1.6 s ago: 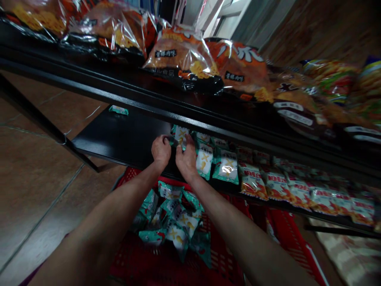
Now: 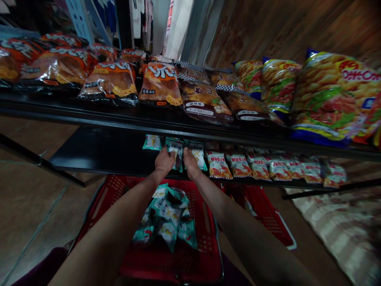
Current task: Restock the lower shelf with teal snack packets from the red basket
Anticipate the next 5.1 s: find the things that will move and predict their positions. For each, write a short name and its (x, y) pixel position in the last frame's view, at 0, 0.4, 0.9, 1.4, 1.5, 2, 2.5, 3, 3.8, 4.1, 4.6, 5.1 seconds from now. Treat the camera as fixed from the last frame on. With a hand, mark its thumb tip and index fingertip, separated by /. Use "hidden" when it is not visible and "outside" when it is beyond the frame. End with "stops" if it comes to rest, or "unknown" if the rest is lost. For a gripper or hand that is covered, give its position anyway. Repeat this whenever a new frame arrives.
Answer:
teal and white snack packet: (143, 235) (143, 235) (143, 235) (143, 235) (143, 230) (149, 210) (145, 206) (143, 207) (147, 197) stops
left hand: (173, 152)/(168, 147) (171, 153)/(166, 148) (165, 158)/(162, 152) (139, 240)/(138, 238) (138, 235)/(137, 235) (125, 225)/(127, 221) (115, 208)/(119, 208) (111, 205)/(109, 203) (123, 201)/(130, 198) (127, 198)/(131, 200) (130, 208)/(133, 203) (131, 206)/(134, 203)
right hand: (186, 147)/(183, 147) (184, 147)/(179, 149) (182, 150)/(181, 148) (171, 192)/(167, 182) (167, 200)/(163, 191) (166, 225)/(160, 215) (148, 245)/(149, 216) (142, 243)/(147, 215) (146, 226)/(149, 214) (143, 234)/(146, 215) (144, 228)/(151, 221) (147, 229)/(156, 228)

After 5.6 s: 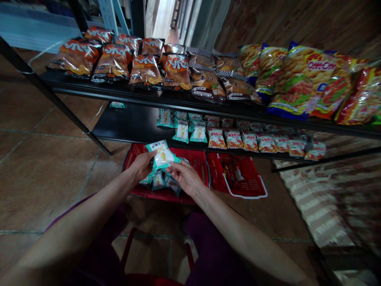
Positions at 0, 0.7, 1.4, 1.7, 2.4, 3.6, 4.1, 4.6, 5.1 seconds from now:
teal and white snack packet: (162, 156) (167, 151) (163, 149) (170, 155) (173, 159) (169, 156) (159, 149) (163, 151) (161, 151)
right hand: (171, 163)/(176, 163) (171, 160)/(178, 161) (174, 156)/(172, 158) (179, 151)/(176, 154) (183, 150)/(182, 153) (180, 149)/(176, 143) (177, 154)/(179, 150) (165, 164)/(170, 165) (163, 168)/(169, 168)

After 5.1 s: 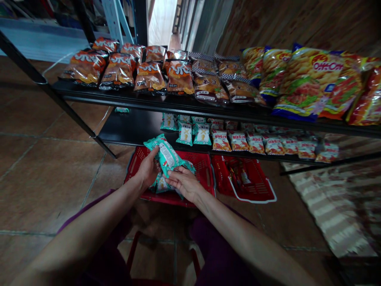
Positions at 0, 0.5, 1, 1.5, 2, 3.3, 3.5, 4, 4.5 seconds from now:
teal and white snack packet: (165, 155) (164, 155) (161, 154) (166, 169) (173, 169) (177, 157) (177, 155) (174, 153) (171, 150)
left hand: (159, 147)/(166, 150) (152, 144)/(162, 148) (148, 142)/(158, 143) (160, 153)/(165, 153) (169, 159)/(174, 161) (164, 168)/(164, 162) (164, 166)/(163, 161) (166, 170)/(166, 162) (168, 168)/(167, 163)
right hand: (167, 172)/(173, 171) (165, 174)/(171, 171) (164, 181)/(166, 173) (181, 155)/(179, 156) (184, 154)/(186, 157) (192, 148)/(189, 153) (185, 151)/(183, 150) (180, 157)/(182, 151) (177, 160)/(179, 152)

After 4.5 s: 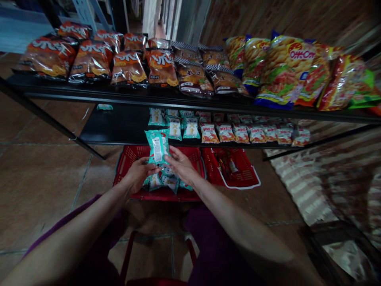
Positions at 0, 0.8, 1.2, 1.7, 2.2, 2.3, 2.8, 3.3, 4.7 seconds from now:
teal and white snack packet: (158, 147) (158, 147) (155, 144) (163, 149) (154, 154) (153, 154) (153, 154) (148, 157) (156, 124)
left hand: (157, 166)/(156, 160) (159, 166)/(157, 160) (162, 164)/(155, 158) (158, 161)/(156, 154) (153, 152)/(160, 153) (152, 152)/(158, 153) (150, 152)/(153, 153) (151, 158)/(150, 156) (156, 128)/(154, 123)
right hand: (166, 156)/(167, 148) (168, 161)/(169, 152) (162, 160)/(163, 147) (165, 158)/(165, 153) (159, 161)/(162, 162) (159, 162)/(161, 163) (159, 162)/(160, 161) (154, 166)/(155, 163) (159, 136)/(164, 127)

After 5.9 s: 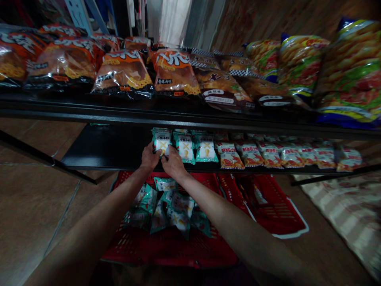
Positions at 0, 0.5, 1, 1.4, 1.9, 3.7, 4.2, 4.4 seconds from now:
left hand: (160, 151)/(156, 144) (161, 150)/(156, 142) (161, 149)/(155, 142) (160, 147)/(152, 141) (159, 145)/(151, 137) unknown
right hand: (164, 157)/(168, 146) (168, 148)/(170, 138) (167, 144)/(169, 136) (169, 136)/(169, 133) (166, 132)/(165, 128) (168, 156)/(166, 145) (187, 158)/(185, 148) (194, 156)/(194, 147)

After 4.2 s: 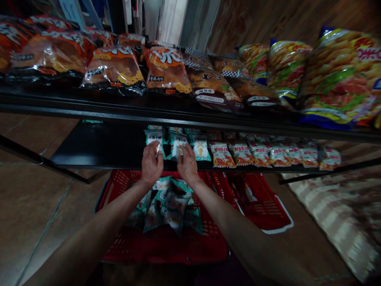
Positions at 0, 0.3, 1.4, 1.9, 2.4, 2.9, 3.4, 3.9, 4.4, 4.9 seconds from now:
left hand: (159, 153)/(160, 143) (178, 166)/(178, 153) (177, 166)/(177, 154) (158, 153)/(153, 143) (151, 144)/(147, 139) (153, 145)/(148, 139) (151, 144)/(148, 138) (151, 144)/(145, 139) (160, 148)/(157, 139) (200, 166)/(202, 154)
right hand: (181, 157)/(179, 147) (188, 155)/(187, 146) (184, 157)/(184, 150) (182, 154)/(180, 144) (161, 148)/(159, 139) (161, 150)/(160, 141) (161, 149)/(159, 141) (179, 152)/(173, 142) (196, 158)/(190, 149) (212, 153)/(210, 143)

